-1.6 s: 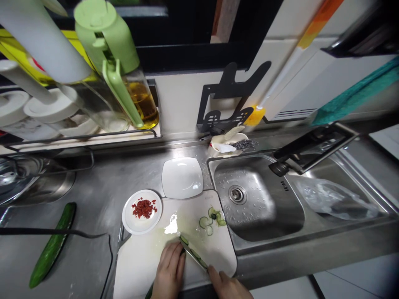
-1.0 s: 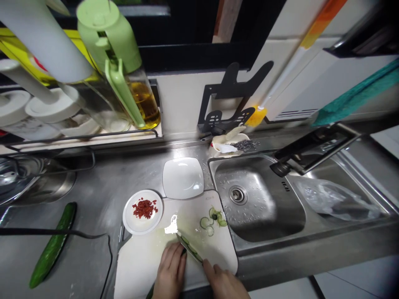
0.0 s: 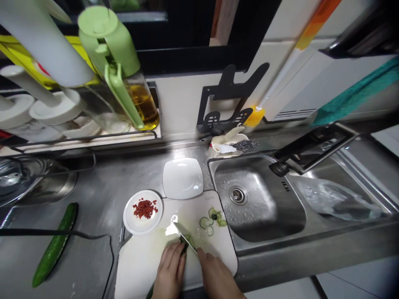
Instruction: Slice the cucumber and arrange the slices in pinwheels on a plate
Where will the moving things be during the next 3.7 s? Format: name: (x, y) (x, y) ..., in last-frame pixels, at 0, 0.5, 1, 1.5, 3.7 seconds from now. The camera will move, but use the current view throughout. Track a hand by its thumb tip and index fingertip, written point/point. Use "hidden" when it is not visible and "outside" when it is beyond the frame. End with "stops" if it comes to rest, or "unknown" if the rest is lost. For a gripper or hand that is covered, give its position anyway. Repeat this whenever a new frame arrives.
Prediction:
kitchen cleaver: (188, 242) (202, 243) (198, 245) (205, 259) (193, 254)
left hand: (181, 256)/(185, 243) (182, 257)/(185, 244) (181, 255)/(183, 246) (198, 228)/(195, 232) (182, 256)/(184, 245)
right hand: (212, 266)/(197, 252) (233, 278)/(208, 249) (234, 271)/(209, 244) (239, 286)/(211, 258) (223, 281)/(206, 270)

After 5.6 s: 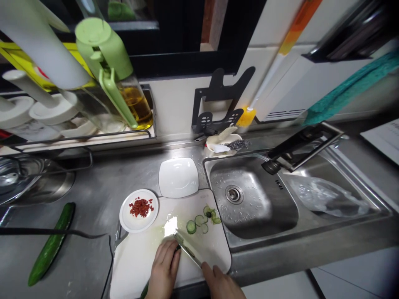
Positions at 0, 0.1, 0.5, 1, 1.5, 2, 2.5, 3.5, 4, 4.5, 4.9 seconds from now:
kitchen cleaver: (191, 252) (190, 252) (189, 251) (188, 250) (187, 248) (184, 244) (181, 241) hidden hidden hidden (186, 247)

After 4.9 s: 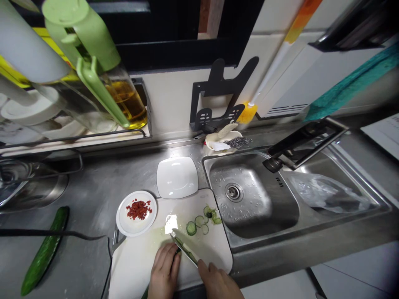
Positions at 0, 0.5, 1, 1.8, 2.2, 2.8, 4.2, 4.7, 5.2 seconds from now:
kitchen cleaver: (186, 250) (183, 246) (181, 243) (202, 248) (201, 262) (189, 250) hidden hidden hidden
round cucumber slice: hidden (190, 248) (190, 248) (193, 233) (196, 233) stops
left hand: (176, 256)/(178, 245) (176, 255)/(179, 245) (176, 256)/(179, 245) (189, 231)/(185, 229) (185, 226)/(183, 225) (178, 255)/(178, 244) (176, 259)/(178, 248) stops
right hand: (216, 279)/(200, 271) (209, 271)/(194, 259) (204, 264)/(191, 254) (223, 263)/(208, 250) (236, 290)/(216, 276) (217, 277)/(201, 265) unknown

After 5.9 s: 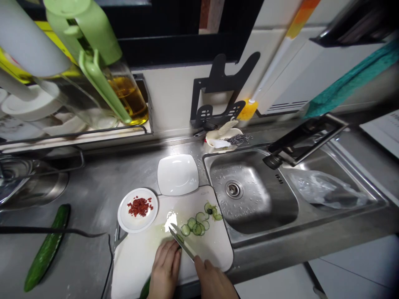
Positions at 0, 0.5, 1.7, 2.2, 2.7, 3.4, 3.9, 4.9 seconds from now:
cucumber with a cut end: (157, 271) (157, 271) (158, 272) (158, 271) (158, 271) (158, 271) (158, 271) (122, 275)
left hand: (177, 252)/(180, 243) (177, 252)/(180, 243) (178, 253)/(179, 243) (178, 253)/(179, 243) (177, 252)/(179, 244) (177, 252)/(179, 244) (177, 252)/(180, 243) (130, 261)/(123, 244)
right hand: (212, 278)/(195, 258) (207, 267)/(192, 254) unknown

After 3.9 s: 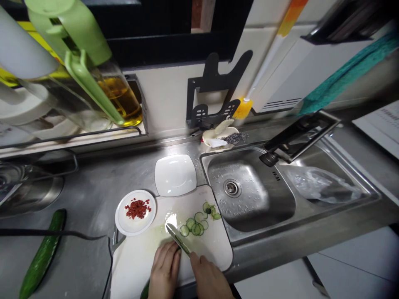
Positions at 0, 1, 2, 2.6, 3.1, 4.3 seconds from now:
kitchen cleaver: (181, 243) (182, 242) (188, 252) (201, 259) hidden (184, 260)
cucumber with a cut end: (157, 273) (121, 279) (111, 280) stops
pale cucumber slice: hidden hidden (193, 253) hidden hidden (164, 243)
round cucumber slice: hidden (174, 243) (185, 243) hidden hidden hidden
left hand: (176, 253)/(179, 244) (129, 264)/(121, 248) (157, 261)/(151, 255) (192, 236)/(188, 231) (189, 236)/(188, 238) (163, 254)/(165, 244)
right hand: (205, 268)/(192, 259) (209, 265)/(193, 250) (221, 261)/(203, 250) (228, 269)/(212, 261) unknown

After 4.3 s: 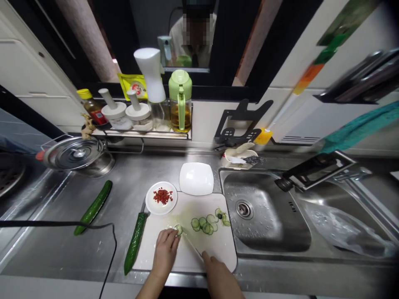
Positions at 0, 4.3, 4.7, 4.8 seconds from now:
kitchen cleaver: (194, 248) (204, 256) (199, 252) (197, 250)
pale cucumber slice: (179, 229) (162, 225) stops
round cucumber slice: hidden (192, 225) (183, 231) (183, 231)
left hand: (178, 236)/(179, 230) (186, 223)/(189, 224) (178, 229)/(181, 229) (178, 229)/(181, 231)
right hand: (219, 273)/(202, 257) (226, 293)/(212, 268) unknown

